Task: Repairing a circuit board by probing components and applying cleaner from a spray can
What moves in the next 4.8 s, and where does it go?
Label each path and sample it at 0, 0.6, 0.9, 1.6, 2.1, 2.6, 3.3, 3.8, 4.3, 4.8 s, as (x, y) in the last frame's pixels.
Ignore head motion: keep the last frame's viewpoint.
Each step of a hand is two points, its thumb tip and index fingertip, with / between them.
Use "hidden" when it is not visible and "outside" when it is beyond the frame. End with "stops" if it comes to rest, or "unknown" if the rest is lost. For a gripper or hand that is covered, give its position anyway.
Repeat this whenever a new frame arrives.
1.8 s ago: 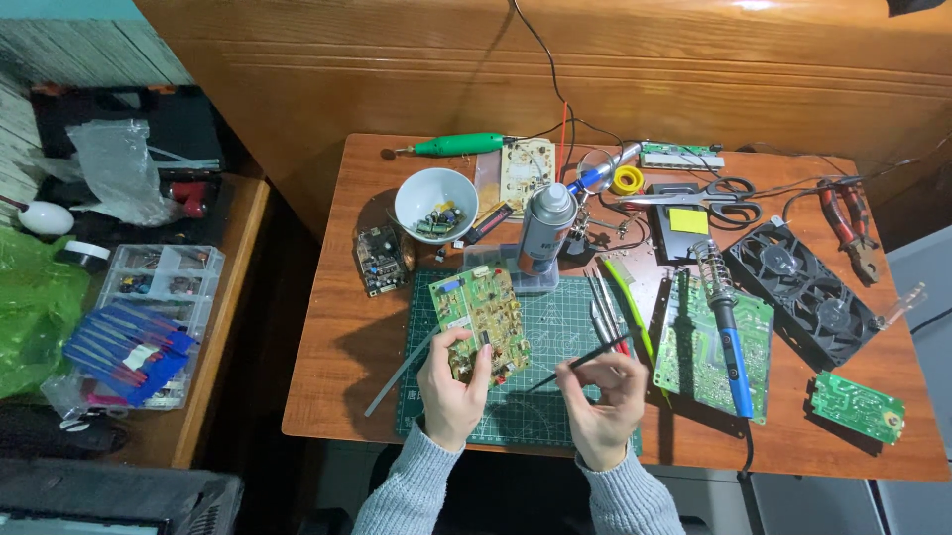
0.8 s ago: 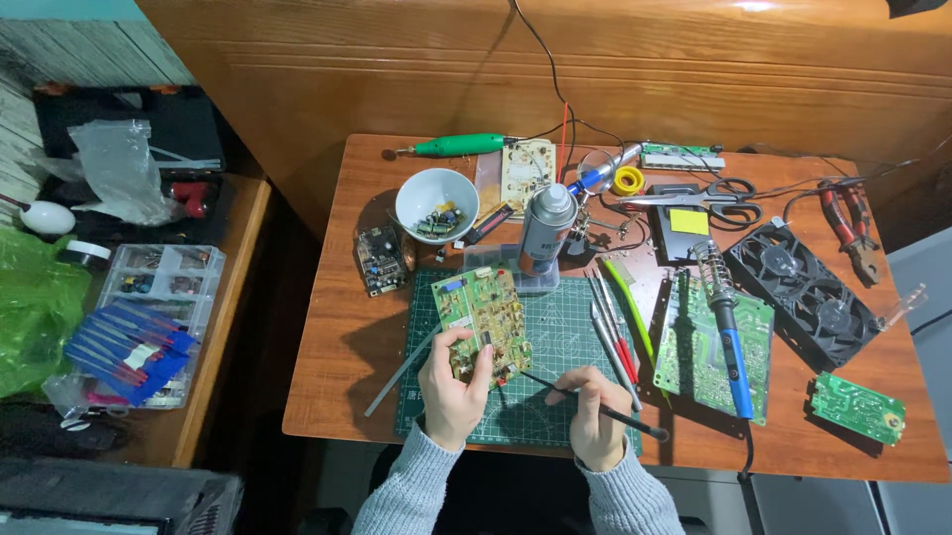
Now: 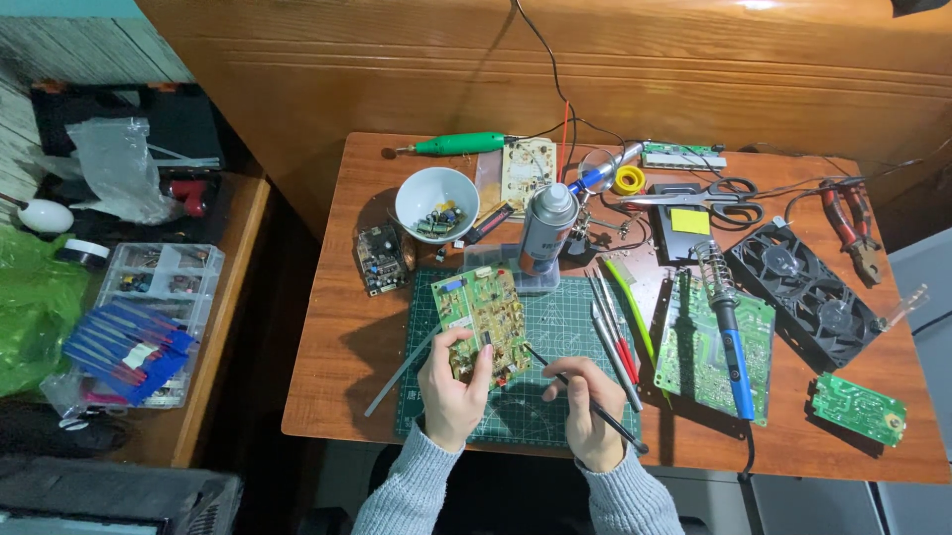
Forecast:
thin black brush: (586, 398) (582, 401) (585, 400) (581, 399) (579, 399) (597, 399) (590, 394) (585, 381) (643, 408) (585, 384)
right hand: (577, 375)/(547, 373) (570, 376)/(538, 381) (573, 375)/(542, 381) (566, 370)/(540, 378) (558, 367)/(537, 377) (599, 381)/(564, 364) (570, 363)/(560, 360) (578, 370)/(584, 358) (642, 409)/(590, 386) (583, 367)/(557, 369)

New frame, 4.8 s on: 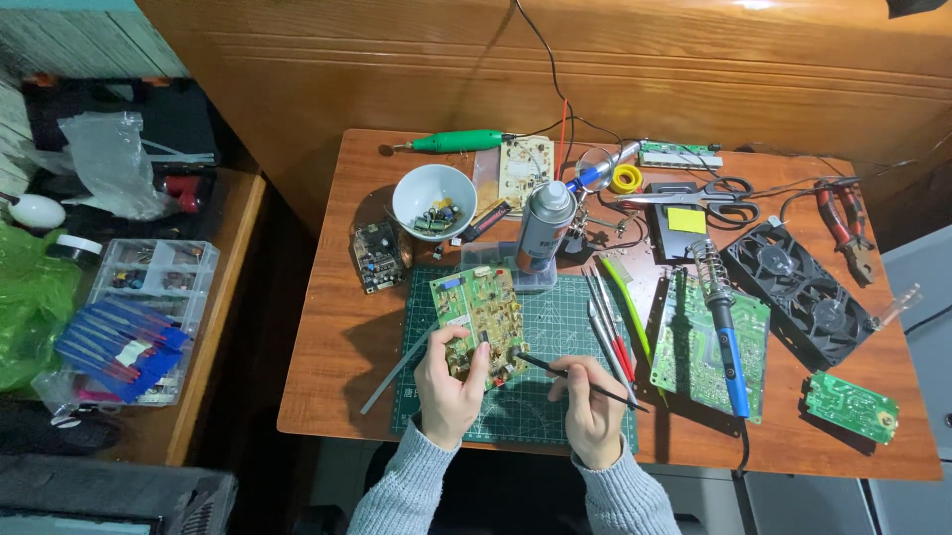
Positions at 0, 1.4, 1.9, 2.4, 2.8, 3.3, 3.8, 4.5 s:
thin black brush: (582, 382) (581, 395) (585, 398) stops
right hand: (579, 365)/(553, 366) (585, 376)/(553, 382) (588, 378)/(555, 390) (592, 376)/(559, 393) (590, 376)/(558, 393) (597, 380)/(564, 398) (594, 378)/(560, 397) (593, 374)/(559, 387)

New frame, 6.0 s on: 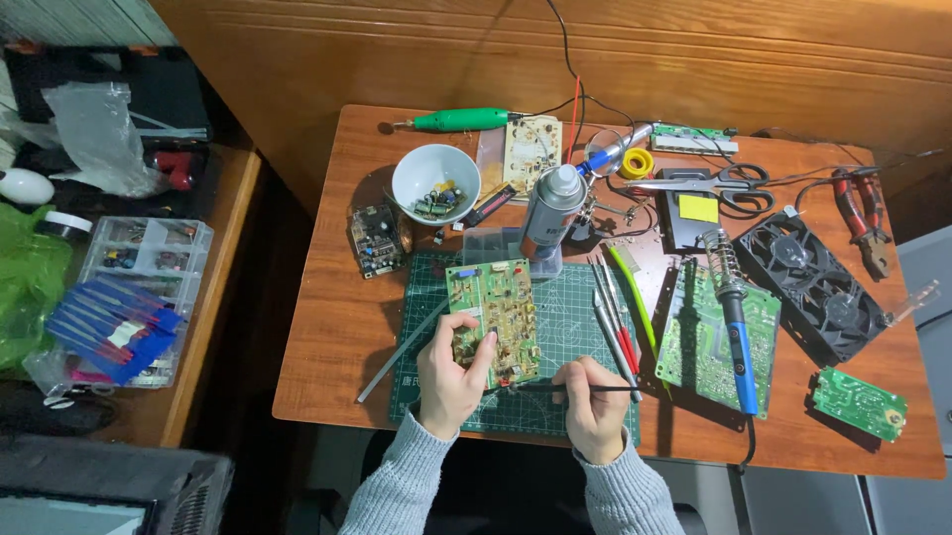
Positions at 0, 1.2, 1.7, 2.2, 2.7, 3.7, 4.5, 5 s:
thin black brush: (574, 388) (599, 394) (601, 392) (593, 396) (596, 395) (589, 393) (597, 389) (596, 388)
right hand: (579, 364)/(553, 384) (605, 376)/(567, 382) (611, 380)/(570, 376) (597, 374)/(560, 388) (594, 372)/(563, 387) (593, 373)/(562, 387) (593, 365)/(568, 374) (592, 366)/(568, 371)

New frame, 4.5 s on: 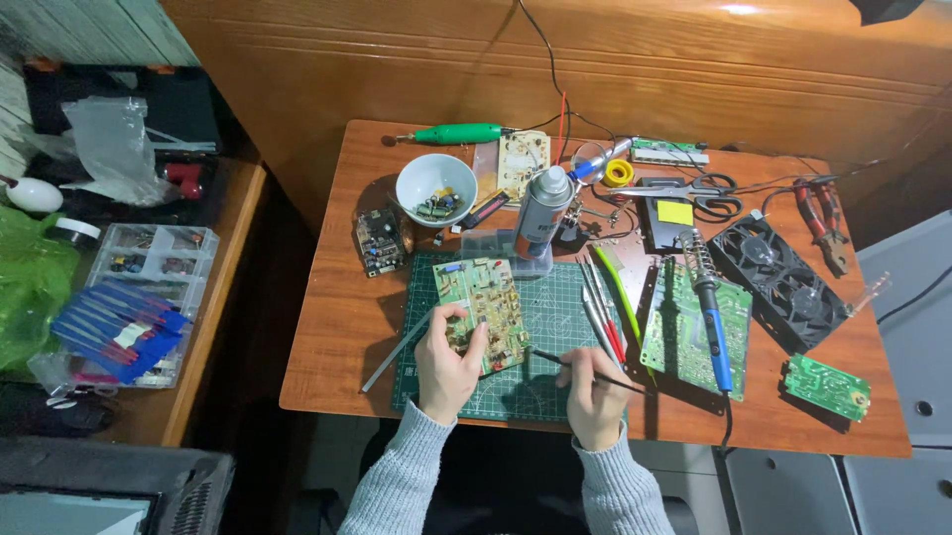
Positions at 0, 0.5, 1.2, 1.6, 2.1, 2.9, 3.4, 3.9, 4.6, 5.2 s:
green and tan circuit board with components: (482, 315) (486, 312) (501, 318) (503, 320) (501, 319) (502, 321) (500, 322) (499, 323) (504, 330) (480, 309)
thin black brush: (588, 372) (587, 371) (572, 371) (567, 373) (561, 369) (568, 382) (565, 393) (557, 383) (569, 397) (559, 392)
left hand: (482, 323)/(468, 319) (487, 326)/(472, 322) (478, 327)/(483, 314) (471, 323)/(480, 303) (473, 321)/(479, 298) (476, 323)/(477, 299) (477, 323)/(477, 301) (480, 324)/(477, 300) (487, 327)/(477, 300) (471, 325)/(453, 303)
right hand: (584, 349)/(561, 360) (583, 350)/(561, 357) (588, 369)/(547, 357) (581, 364)/(544, 362) (570, 363)/(540, 360) (584, 369)/(543, 377) (580, 379)/(538, 393) (571, 378)/(531, 379) (585, 383)/(543, 399) (559, 377)/(529, 392)

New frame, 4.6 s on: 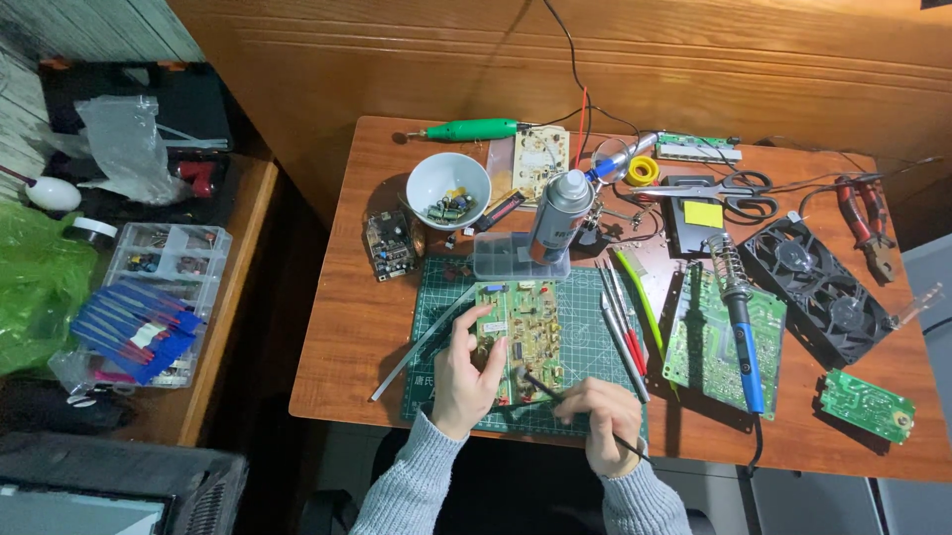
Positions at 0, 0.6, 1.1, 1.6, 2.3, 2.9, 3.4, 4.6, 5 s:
green and tan circuit board with components: (518, 342) (493, 320) stops
thin black brush: (586, 418) (575, 410) (577, 409) (576, 407) (567, 403) (576, 414) (576, 415) (578, 419) (584, 393)
left hand: (500, 339)/(489, 310) (483, 336)/(464, 313) stops
right hand: (603, 406)/(558, 418) (575, 396)/(543, 408) (589, 400)/(547, 408) (583, 402)/(545, 407) (578, 406)/(538, 402) (577, 412)/(546, 417) (575, 407)/(549, 419) (573, 413)/(553, 422) (563, 389)/(556, 383)

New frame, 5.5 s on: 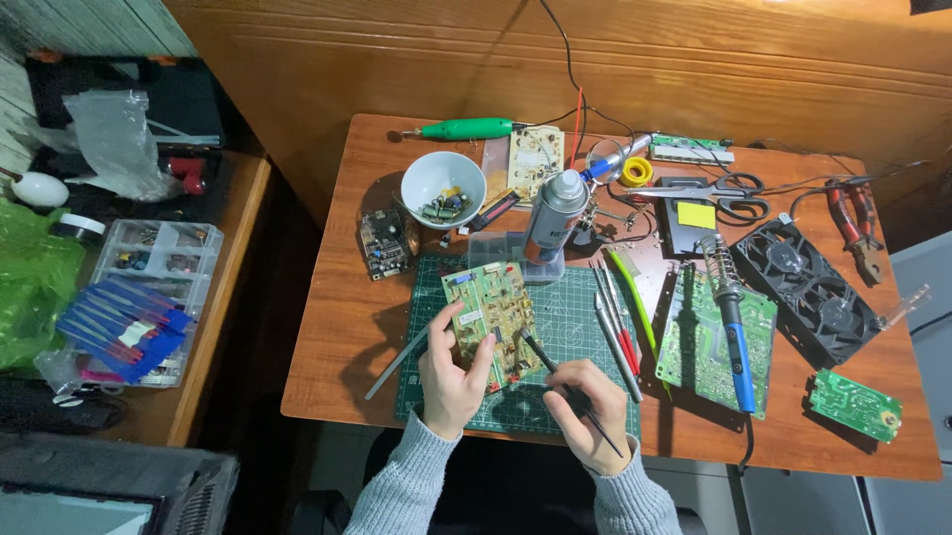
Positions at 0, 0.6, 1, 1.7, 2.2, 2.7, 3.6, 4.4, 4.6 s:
right hand: (550, 387)/(546, 386) (561, 387)/(544, 398) (567, 390)/(547, 411) (560, 387)/(543, 406) (550, 390)/(545, 404) (546, 395)/(546, 405) (551, 395)/(547, 410) (573, 379)/(555, 407) (566, 383)/(550, 408)

